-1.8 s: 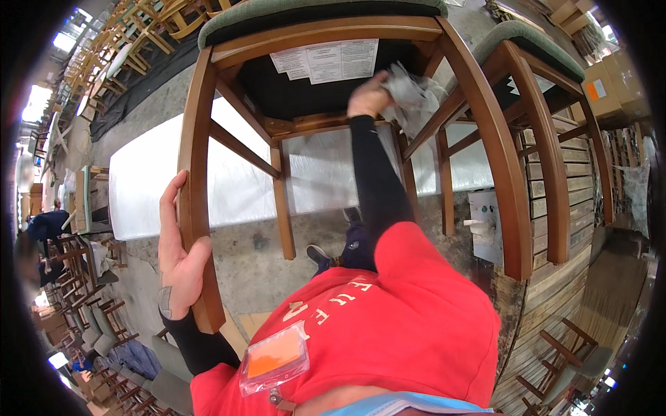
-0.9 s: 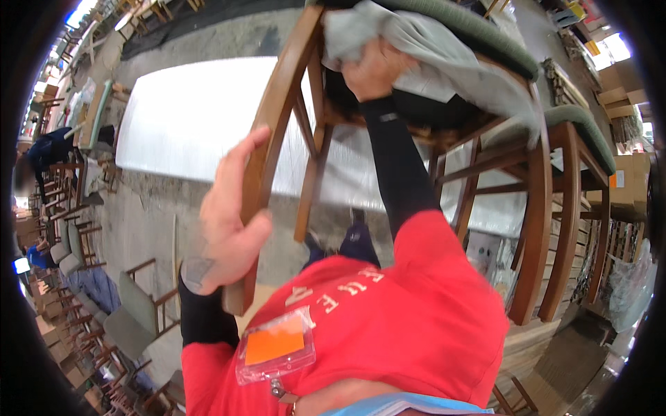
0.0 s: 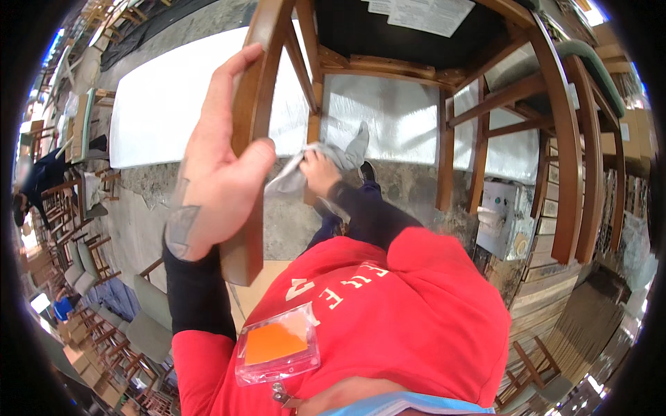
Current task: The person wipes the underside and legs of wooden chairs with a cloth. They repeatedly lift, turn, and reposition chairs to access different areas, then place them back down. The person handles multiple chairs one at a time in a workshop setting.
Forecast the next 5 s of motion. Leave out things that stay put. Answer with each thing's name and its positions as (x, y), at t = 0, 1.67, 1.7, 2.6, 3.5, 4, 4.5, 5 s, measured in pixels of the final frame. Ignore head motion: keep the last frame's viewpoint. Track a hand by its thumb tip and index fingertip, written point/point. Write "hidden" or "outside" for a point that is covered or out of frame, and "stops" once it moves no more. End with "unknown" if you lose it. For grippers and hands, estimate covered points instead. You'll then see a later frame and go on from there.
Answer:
grey cloth: (325, 161) (372, 89) stops
wooden chair with green upholstery: (406, 42) (408, 22) (414, 25) (402, 26) stops
wooden chair with green upholstery: (572, 104) (572, 104) (572, 104) (587, 134) (550, 105) (579, 117) (609, 201) (599, 213)
left hand: (253, 143)/(258, 47) (226, 55)/(227, 16) (219, 45)/(216, 18) (515, 213)/(512, 205) (510, 68)/(503, 75) (503, 71)/(498, 76) (615, 99)/(611, 94) (637, 178)/(638, 165)
right hand: (305, 164)/(303, 161) (449, 254)/(445, 252) (448, 252)/(444, 249) (581, 216)/(577, 212) (610, 172)/(595, 162) (610, 132)/(603, 133) (641, 236)/(639, 231) (599, 243)/(597, 241)

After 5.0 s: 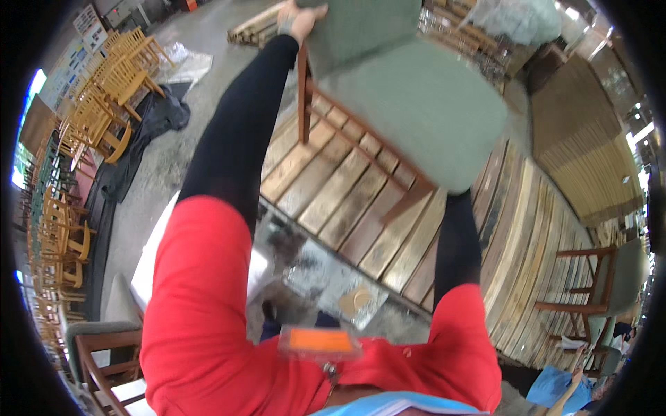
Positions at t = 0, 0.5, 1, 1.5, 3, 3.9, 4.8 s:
wooden chair with green upholstery: (109, 359) (109, 359) (109, 359) (108, 353) (129, 252) hidden hidden
wooden chair with green upholstery: (411, 109) (447, 99) (447, 71) stops
left hand: (327, 11)/(308, 1) (344, 122)/(331, 114) outside outside (126, 362)/(137, 355) outside outside
right hand: (459, 133)/(454, 134) (458, 130)/(458, 130) (269, 295)/(276, 301) (108, 387)/(119, 390) (213, 196)/(209, 206) (223, 357)/(219, 347) outside

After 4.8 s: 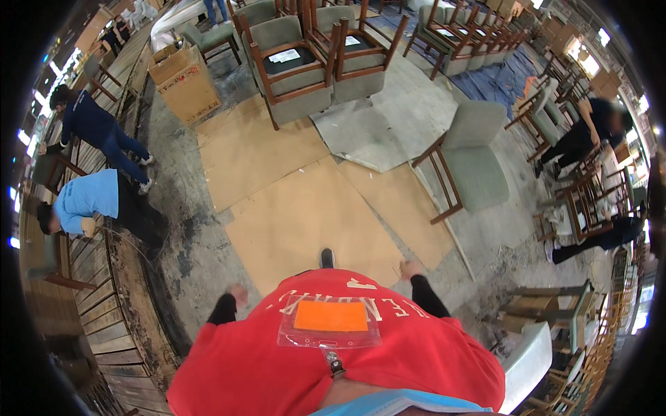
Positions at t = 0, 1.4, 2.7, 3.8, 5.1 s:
wooden chair with green upholstery: (292, 68) (292, 68) (275, 69) (279, 142) outside
left hand: (247, 291)/(248, 296) (192, 65)/(192, 68) (242, 17)/(243, 12) (209, 2)/outside outside
right hand: (391, 261)/(395, 267) (307, 90)/(308, 96) (256, 93)/(249, 97) (194, 104)/(194, 104) unknown

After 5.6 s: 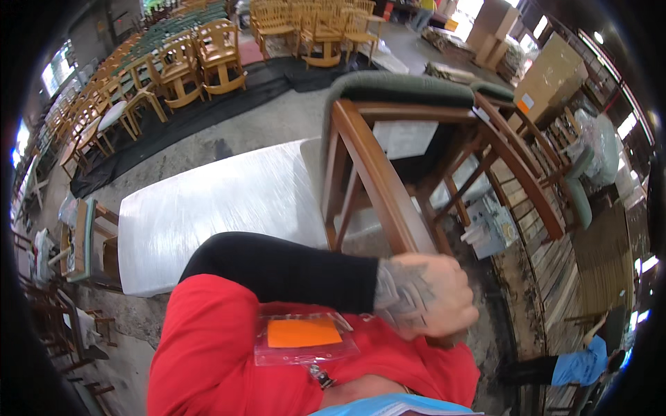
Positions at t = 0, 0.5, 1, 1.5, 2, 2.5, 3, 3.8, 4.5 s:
grey cloth: hidden hidden hidden hidden (453, 166) (453, 168) (490, 197) (544, 158) (455, 113)
wooden chair with green upholstery: (406, 146) (428, 132) (454, 143) (464, 131) (456, 126) (444, 127) (454, 126) (473, 134) (476, 129)
left hand: (429, 322)/(451, 304) (396, 238)/(409, 220) (403, 187)/(381, 173) (409, 185)/(389, 170) (405, 192)/(371, 179) (387, 205)/(358, 196) (378, 192)/(350, 174) (405, 175)/(396, 146) (414, 182)/(414, 154)

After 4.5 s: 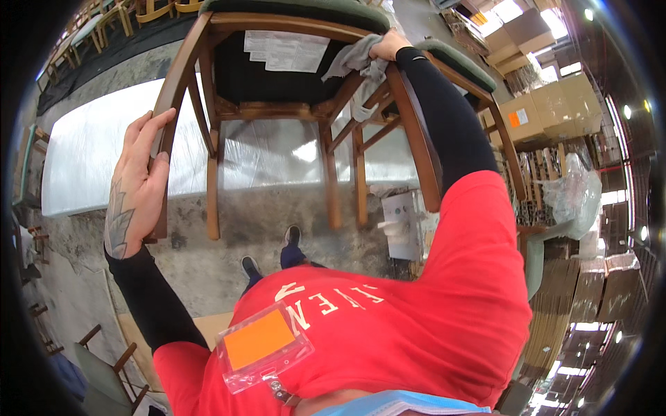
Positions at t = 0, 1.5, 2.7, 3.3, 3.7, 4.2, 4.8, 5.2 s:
grey cloth: (359, 62) (364, 247) (131, 239) (146, 157) (209, 111) (189, 126) (180, 134) (172, 81)
left hand: (152, 158)/(163, 115) (145, 132)/(140, 105) (99, 247)/(52, 231) (122, 190)/(110, 119) (136, 153)/(106, 104) (140, 153)/(100, 125) (168, 149)/(113, 119) (183, 166)/(122, 128)
right hand: (364, 54)/(388, 28) (364, 250)/(364, 228) (136, 217)/(119, 208) (147, 163)/(148, 136) (192, 144)/(205, 124) (178, 146)/(189, 121) (179, 144)/(193, 110) (150, 102)/(192, 58)

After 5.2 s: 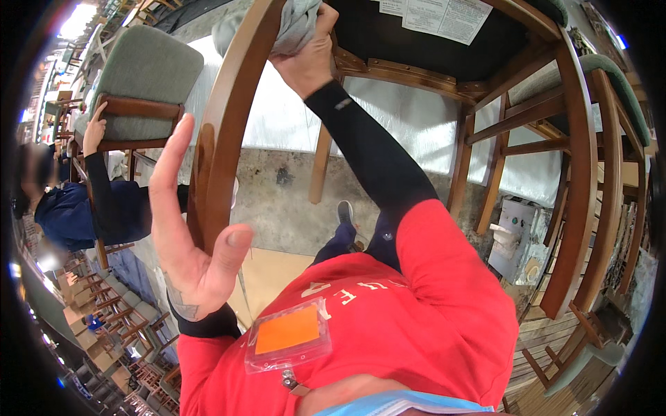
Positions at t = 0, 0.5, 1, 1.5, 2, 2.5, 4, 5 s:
grey cloth: (286, 26) (287, 55) (411, 121) (482, 139) (503, 113) (457, 146) (530, 55) (518, 59)
left hand: (253, 231)/(174, 128) (249, 222)/(177, 133) (248, 199)/(214, 122) (237, 193)/(205, 117) (219, 180)/(200, 111) (209, 181)/(202, 120) (260, 165)/(264, 72) (261, 167)/(265, 84)
right hand: (257, 49)/outside (273, 75)/(302, 37) (410, 143)/(437, 132) (470, 132)/(477, 131) (489, 120)/(509, 117) (449, 163)/(463, 164) (515, 40)/(545, 67) (500, 48)/(526, 62)

